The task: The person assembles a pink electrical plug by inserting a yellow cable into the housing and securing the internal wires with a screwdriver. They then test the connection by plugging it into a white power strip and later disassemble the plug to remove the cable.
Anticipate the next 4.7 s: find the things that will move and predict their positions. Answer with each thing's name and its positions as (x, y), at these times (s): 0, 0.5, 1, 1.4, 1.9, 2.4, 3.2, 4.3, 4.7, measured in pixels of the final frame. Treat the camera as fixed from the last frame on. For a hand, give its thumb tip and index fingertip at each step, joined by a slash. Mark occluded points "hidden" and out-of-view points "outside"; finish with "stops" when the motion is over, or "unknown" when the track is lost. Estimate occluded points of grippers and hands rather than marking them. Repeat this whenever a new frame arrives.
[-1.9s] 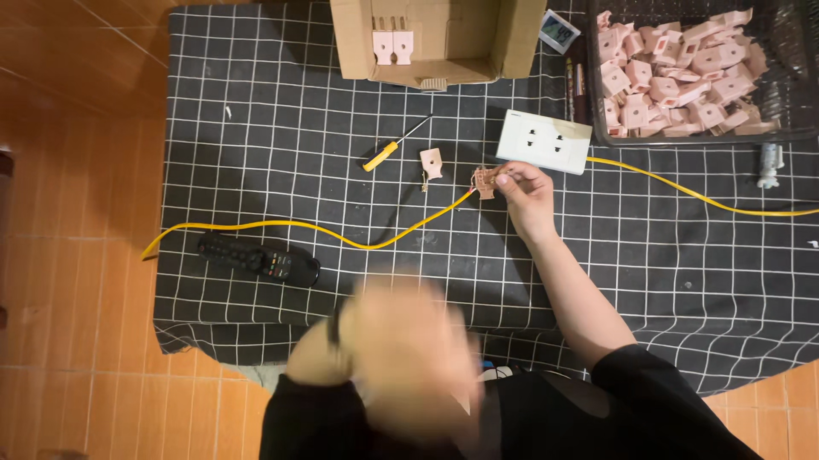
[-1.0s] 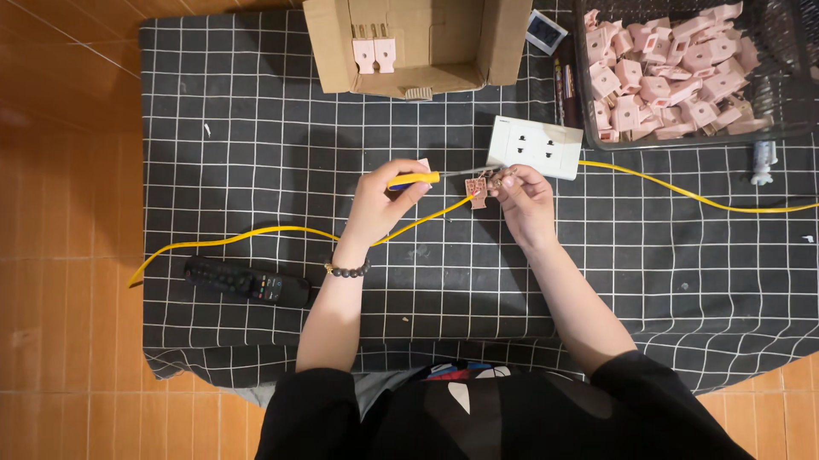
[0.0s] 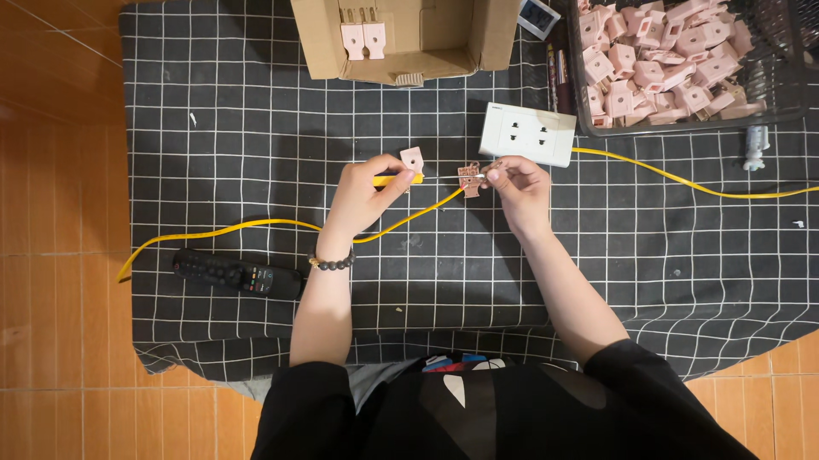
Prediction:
yellow-handled screwdriver: (418, 179) (415, 182) (414, 183) (415, 183) (414, 182) (415, 183) (413, 178) (365, 155) (365, 155)
left hand: (411, 173)/(410, 176) (406, 171)/(406, 179) (405, 171)/(404, 179) (409, 176)/(413, 177) (403, 173)/(408, 159) (410, 179)/(415, 158) (397, 168)/(406, 159) (438, 182)/(441, 179) (402, 172)/(393, 180)

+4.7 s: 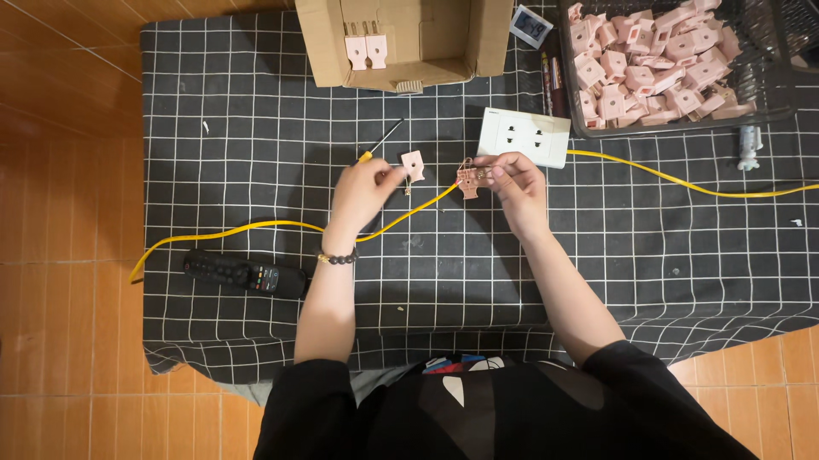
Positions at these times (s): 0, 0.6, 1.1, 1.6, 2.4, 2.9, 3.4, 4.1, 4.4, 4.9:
metal plug prong: (408, 188) (441, 186) (459, 191) (466, 192) (477, 194) (474, 200) (471, 207) (476, 202) stops
left hand: (404, 172)/(395, 180) (437, 192)/(436, 188) (455, 195)/(454, 192) (455, 192)/(458, 182) (456, 189)/(463, 183) (453, 189)/(462, 184) (451, 187)/(458, 182) (455, 192)/(457, 192) (460, 196)/(462, 195) (450, 190)/(454, 188)
right hand: (495, 165)/(493, 164) (481, 173)/(491, 175) (460, 193)/(459, 177) (470, 179)/(468, 174) (473, 176)/(471, 170) (466, 186)/(465, 177) (460, 195)/(462, 184) (468, 184)/(471, 176) stops

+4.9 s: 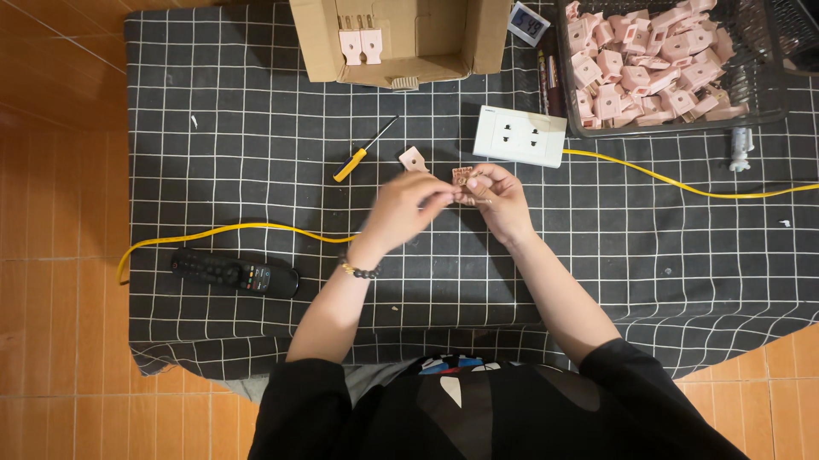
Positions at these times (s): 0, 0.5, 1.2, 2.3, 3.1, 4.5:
yellow-handled screwdriver: (362, 152) (364, 147) (400, 171) (402, 180) (404, 178) (351, 149)
left hand: (445, 190)/(449, 188) (348, 162)/(351, 141) (393, 166)/(394, 164) (397, 172)/(401, 168) (399, 176)/(404, 162) (343, 146)/(343, 141)

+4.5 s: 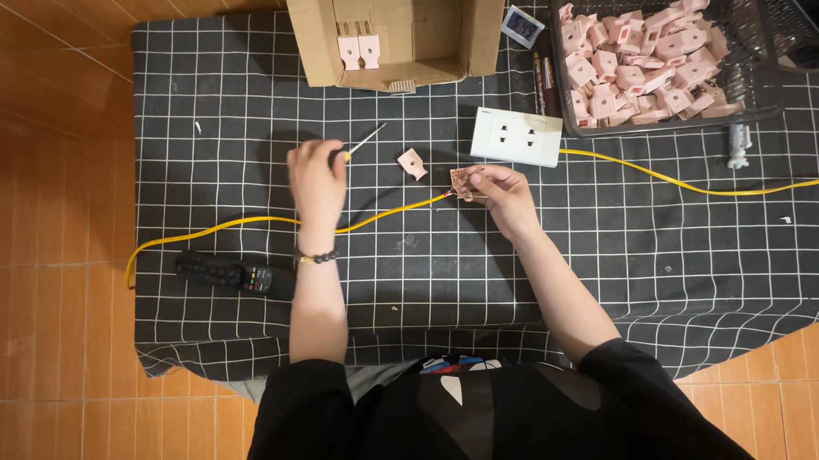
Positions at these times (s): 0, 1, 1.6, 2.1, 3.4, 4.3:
open pink plug housing: (461, 181) (461, 179) (467, 176) (474, 174) (451, 199) (449, 195)
yellow cable: (292, 220) (300, 226) (304, 229) (305, 231) (297, 254) (299, 254)
left hand: (343, 149)/(343, 144) (442, 193)/(445, 192) (456, 203)/(460, 199) (456, 195)/(456, 178) (439, 193)/(450, 185) (452, 196)/(458, 180)
right hand: (471, 176)/(467, 169) (457, 194)/(468, 172) (469, 190)/(465, 162) (473, 177)/(467, 159) (444, 203)/(434, 183) (444, 201)/(440, 204)

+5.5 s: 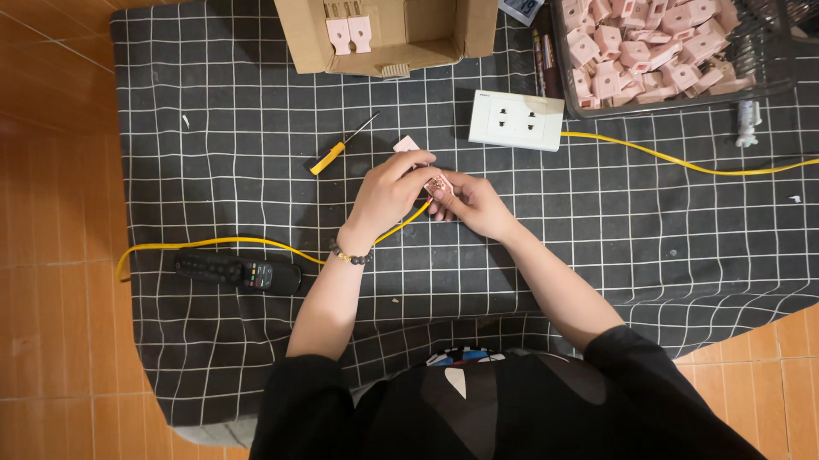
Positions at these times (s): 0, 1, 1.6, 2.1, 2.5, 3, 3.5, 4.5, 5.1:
open pink plug housing: (439, 187) (440, 190) (443, 186) (440, 187) (440, 185) (441, 187) (443, 188) (449, 182) (471, 165)
yellow cable: (289, 248) (289, 248) (291, 246) (292, 248) (292, 246) (291, 245) (292, 245) (294, 237) (305, 228)
left hand: (425, 176)/(435, 174) (425, 181)/(435, 178) (428, 178)/(436, 178) (426, 179)/(428, 178) (426, 180)/(429, 180) (429, 181)/(433, 181) (434, 185)/(436, 181) (438, 180)/(428, 168) (451, 197)/(445, 198)
right hand: (435, 193)/(424, 173) (434, 195)/(426, 174) (439, 195)/(427, 168) (439, 195)/(428, 175) (440, 192)/(429, 176) (439, 194)/(428, 175) (439, 190)/(429, 180) (450, 181)/(441, 183) (478, 158)/(469, 162)

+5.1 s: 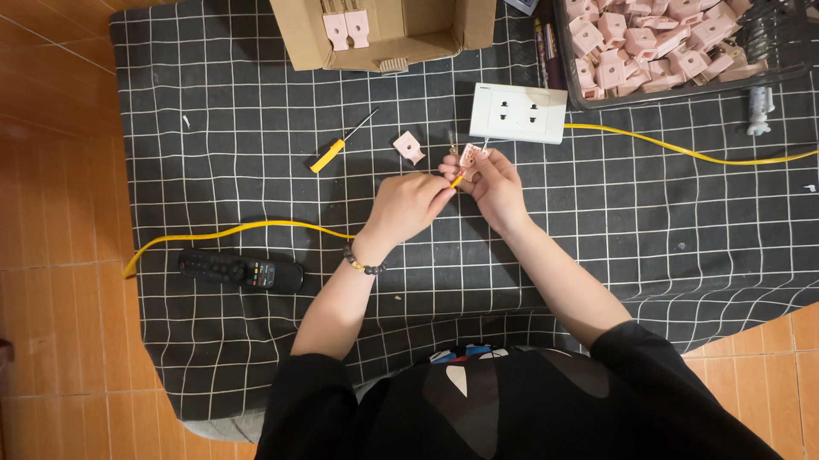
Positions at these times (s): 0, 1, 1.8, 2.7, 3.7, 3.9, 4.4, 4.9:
open pink plug housing: (471, 158) (467, 165) (459, 174) (446, 191) (443, 194) (443, 195) (443, 197) (449, 190)
yellow cable: (305, 225) (307, 232) (308, 234) (307, 243) stops
metal plug prong: (485, 143) (476, 145) hidden (445, 172) (437, 177) (436, 178) (438, 180) (447, 175)
left hand: (451, 191)/(445, 192) (441, 174)/(440, 156) (440, 180)/(448, 166) (431, 175)/(439, 178) (429, 182)/(435, 186) (429, 181)/(436, 186) (429, 182)/(436, 185) (437, 180)/(439, 176)
right hand: (478, 151)/(468, 155) (473, 151)/(461, 154) (465, 161)/(450, 165) (448, 180)/(436, 188) (442, 186)/(429, 191) (440, 188)/(428, 192) (440, 192)/(430, 195) (444, 189)/(434, 184)

